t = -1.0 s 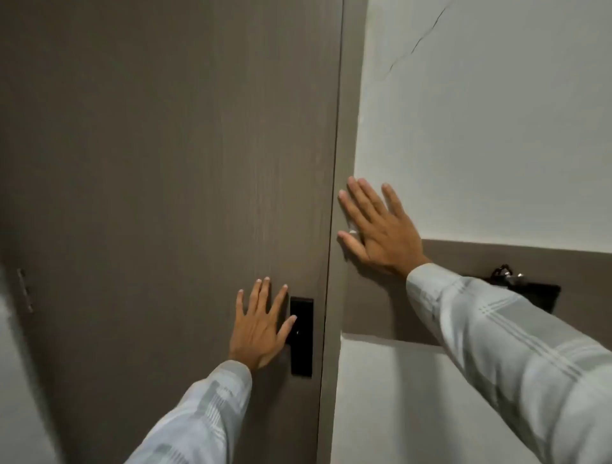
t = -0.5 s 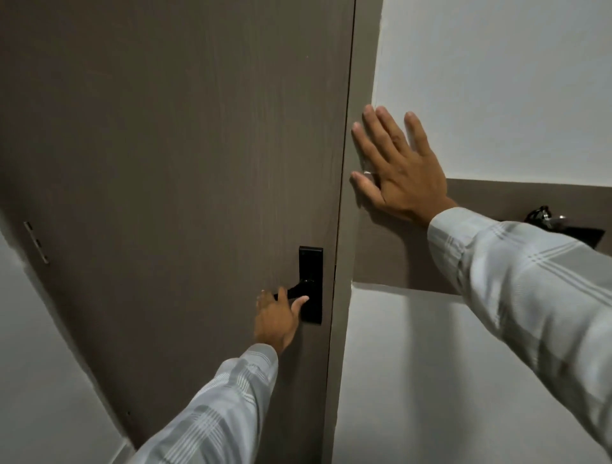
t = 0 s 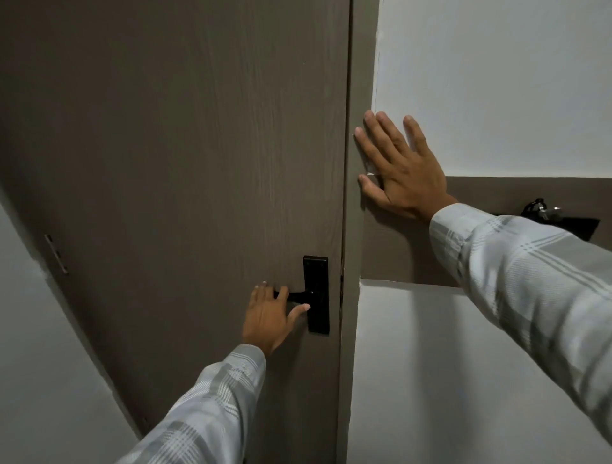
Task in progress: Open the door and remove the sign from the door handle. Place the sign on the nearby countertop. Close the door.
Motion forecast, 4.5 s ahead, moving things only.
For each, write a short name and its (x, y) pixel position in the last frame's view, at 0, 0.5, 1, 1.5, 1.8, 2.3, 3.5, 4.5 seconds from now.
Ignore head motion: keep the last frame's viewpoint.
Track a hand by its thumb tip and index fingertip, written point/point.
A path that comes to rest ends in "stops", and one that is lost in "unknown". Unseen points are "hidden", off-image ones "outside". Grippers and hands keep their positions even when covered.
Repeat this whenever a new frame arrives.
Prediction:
brown wooden door with black lever handle: (201, 215) (199, 209) (228, 236) (277, 281) (273, 320) (359, 404) stops
white do-not-disturb hanger sign: hidden (371, 331) (371, 331) (310, 372) (307, 391) outside outside hidden
left hand: (305, 304)/(284, 293) (283, 306)/(275, 311) (263, 331)/(237, 302) (283, 384)/(252, 327) (281, 403)/(233, 349) outside outside (489, 405)/(462, 365)
right hand: (365, 175)/(365, 126) (362, 188)/(361, 146) (333, 329)/(322, 296) (273, 374)/(269, 369) (265, 360)/(262, 363) outside outside (516, 360)/(494, 330)

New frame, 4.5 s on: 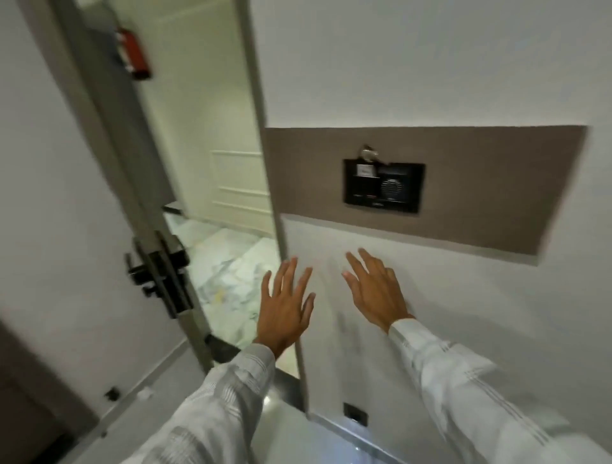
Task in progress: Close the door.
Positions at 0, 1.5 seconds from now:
brown wooden door with black lever handle: (136, 210) (149, 158)
left hand: (312, 296)/(308, 271) (227, 233)/(219, 209)
right hand: (346, 272)/(348, 253) (232, 149)/(228, 116)

